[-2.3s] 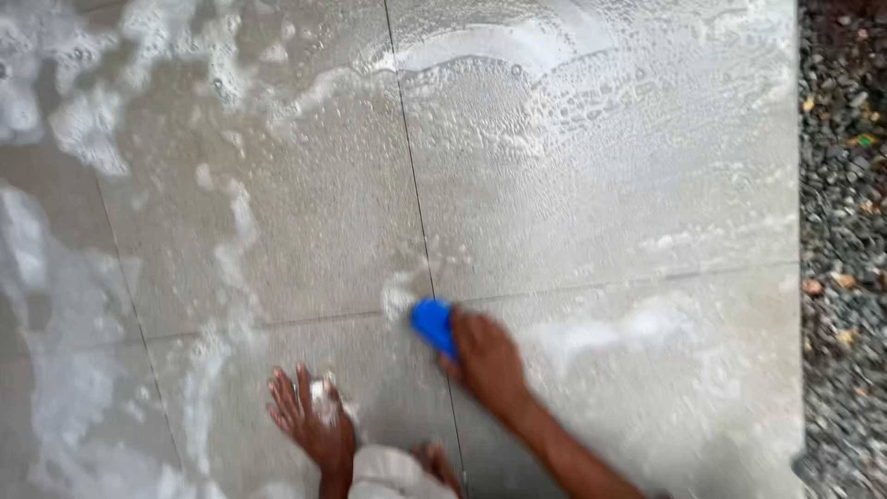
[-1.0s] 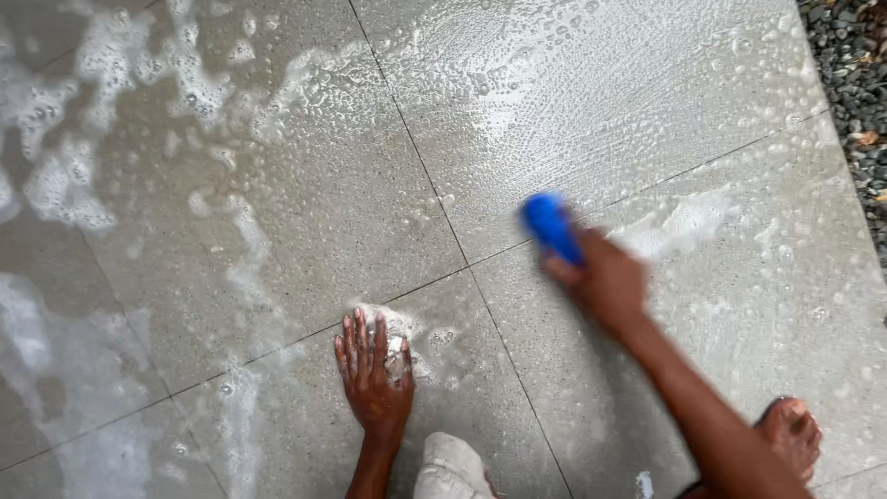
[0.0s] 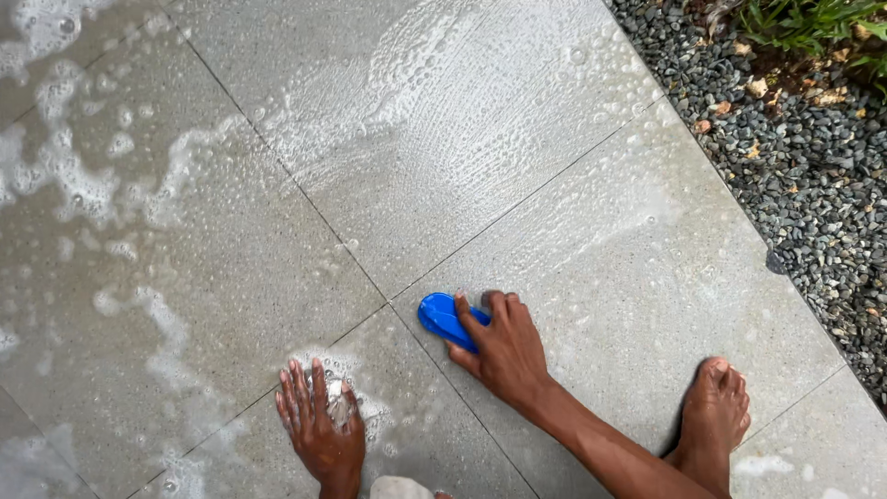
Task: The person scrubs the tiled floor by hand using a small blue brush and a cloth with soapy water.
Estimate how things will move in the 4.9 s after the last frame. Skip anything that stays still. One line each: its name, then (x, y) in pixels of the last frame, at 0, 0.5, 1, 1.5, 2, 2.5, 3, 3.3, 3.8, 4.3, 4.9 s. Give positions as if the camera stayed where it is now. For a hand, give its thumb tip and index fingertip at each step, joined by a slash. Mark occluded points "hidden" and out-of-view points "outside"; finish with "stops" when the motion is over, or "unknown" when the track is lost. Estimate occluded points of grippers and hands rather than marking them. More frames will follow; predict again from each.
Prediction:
small blue scrub brush: (450, 319) (670, 118) (650, 145) (600, 204) (595, 185) (674, 178) (722, 221) (677, 160) (717, 189) (762, 252) (772, 254)
small soapy pale cloth: (333, 392) (336, 389) (338, 392) (334, 390) (336, 391) (335, 391) (341, 393) (348, 387) (349, 390) (349, 388) (354, 397)
left hand: (342, 393)/(316, 370) (346, 391)/(319, 368) (345, 393)/(321, 371) (343, 393)/(319, 370) (346, 394)/(321, 368) (345, 393)/(320, 369) (348, 392)/(325, 368) (355, 393)/(331, 364) (357, 392)/(332, 363) (357, 388)/(331, 363) (360, 398)/(337, 375)
right hand: (451, 354)/(459, 304) (649, 123)/(690, 103) (632, 161)/(663, 131) (587, 228)/(601, 186) (583, 210)/(594, 165) (653, 184)/(689, 167) (699, 223)/(742, 218) (662, 160)/(695, 156) (698, 187)/(720, 199) (748, 245)/(776, 251) (755, 251)/(792, 252)

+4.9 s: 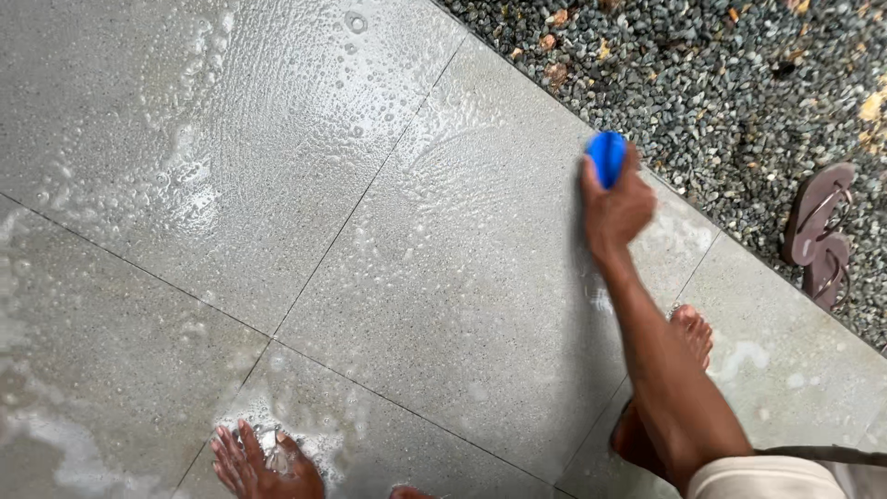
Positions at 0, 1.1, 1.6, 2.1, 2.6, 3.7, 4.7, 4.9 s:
small blue scrub brush: (607, 158) (539, 250) (426, 268) (507, 248) (679, 148) hidden (529, 424) (436, 388)
small soapy pale cloth: (269, 444) (268, 450) outside hidden hidden (567, 477) outside outside
left hand: (275, 442)/(242, 430) (280, 450)/(248, 435) outside outside (383, 382)/(367, 374) (575, 487)/(559, 469) outside outside
right hand: (592, 161)/(624, 151) (527, 274)/(546, 236) (424, 296)/(430, 257) (507, 259)/(523, 232) (650, 148)/(693, 140) (614, 312)/(608, 303) (558, 420)/(530, 410) (439, 410)/(424, 375)

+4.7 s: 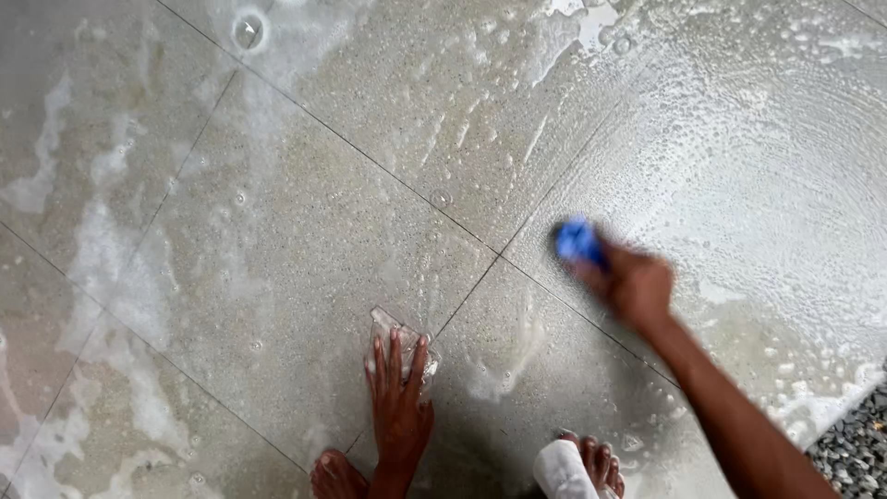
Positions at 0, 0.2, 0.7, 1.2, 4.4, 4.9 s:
small blue scrub brush: (581, 245) (661, 127) (746, 178) (851, 323) (819, 332) (825, 329)
small soapy pale cloth: (403, 347) (402, 352) (411, 343) (435, 315) (447, 319) (447, 319)
left hand: (413, 415)/(421, 350) (418, 413)/(420, 353) (437, 372)/(425, 342) (456, 345)/(447, 317) (613, 476)/(595, 442) (453, 344)/(425, 311)
right hand: (586, 277)/(596, 248) (631, 131)/(679, 113) (713, 189)/(762, 172) (812, 336)/(886, 318) (788, 343)/(838, 323) (778, 346)/(828, 323)

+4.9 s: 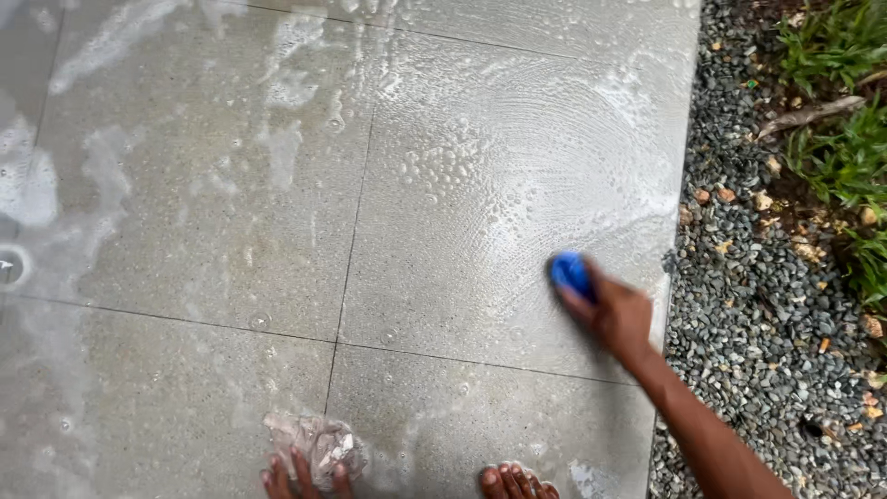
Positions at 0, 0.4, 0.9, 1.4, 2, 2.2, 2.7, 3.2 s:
small blue scrub brush: (574, 277) (470, 382) (489, 373) (364, 233) (362, 239) (446, 75) (588, 380) (608, 346)
small soapy pale cloth: (317, 444) (317, 444) (317, 444) (317, 444) (340, 421) (342, 420) (390, 287) (428, 387)
left hand: (336, 467)/(291, 451) (333, 470)/(293, 458) (334, 473)/(289, 457) (334, 466)/(291, 458) (362, 458)/(321, 433) (390, 459)/(342, 426) (419, 319)/(405, 289) (450, 426)/(450, 386)
right hand: (559, 303)/(574, 273) (471, 397)/(469, 364) (486, 391)/(486, 357) (375, 258)/(378, 221) (373, 256)/(370, 230) (419, 94)/(453, 73) (568, 402)/(587, 368) (603, 365)/(626, 336)

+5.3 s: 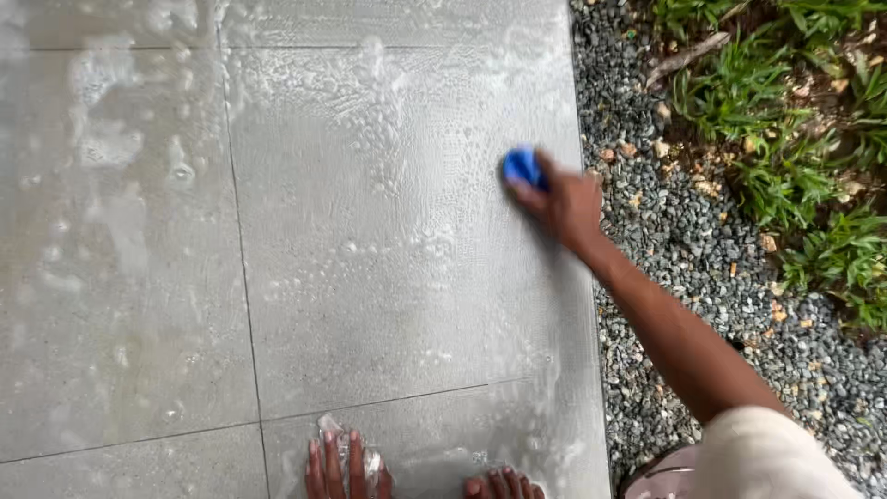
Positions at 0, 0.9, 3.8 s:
small blue scrub brush: (525, 171) (439, 347) (426, 395)
small soapy pale cloth: (349, 452) (342, 469) outside
left hand: (380, 472)/(359, 444) (376, 492)/(354, 464) outside
right hand: (513, 192)/(532, 156) (443, 374)/(449, 333) (429, 428)/(429, 394)

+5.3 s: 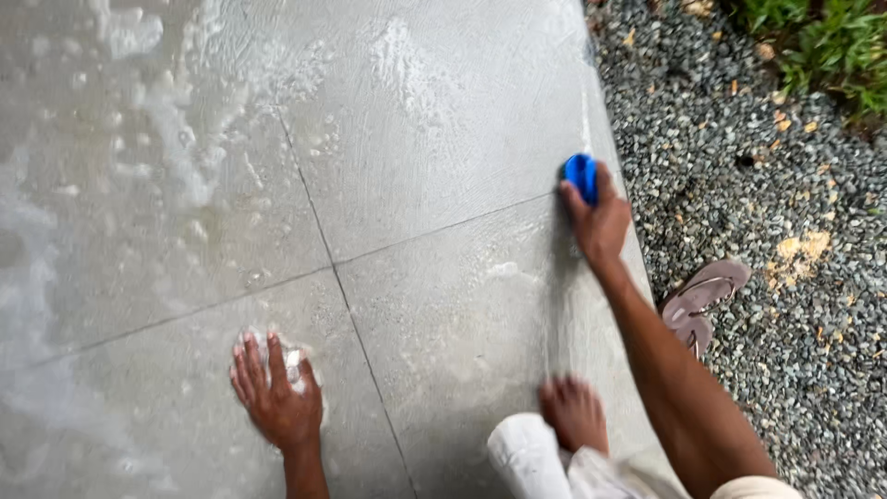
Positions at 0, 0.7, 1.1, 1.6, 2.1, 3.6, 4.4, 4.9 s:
small blue scrub brush: (581, 179) (479, 339) (622, 199) (628, 331) (630, 420) (608, 268) (604, 414) (592, 425)
small soapy pale cloth: (283, 363) (363, 390) (405, 433) (407, 429) (410, 431) (404, 435) (405, 436) (397, 444)
left hand: (298, 366)/(272, 343) (384, 391)/(355, 371) (418, 431)/(398, 415) (419, 430)/(401, 415) (418, 429)/(402, 415) (420, 434)/(398, 415) (416, 431)/(398, 416) (413, 442)/(396, 420)
right hand: (566, 192)/(601, 167) (477, 366)/(487, 332) (606, 205)/(631, 195) (623, 355)/(634, 323) (620, 439)/(634, 412) (596, 293)/(609, 254) (600, 437)/(615, 403) (586, 452)/(610, 424)

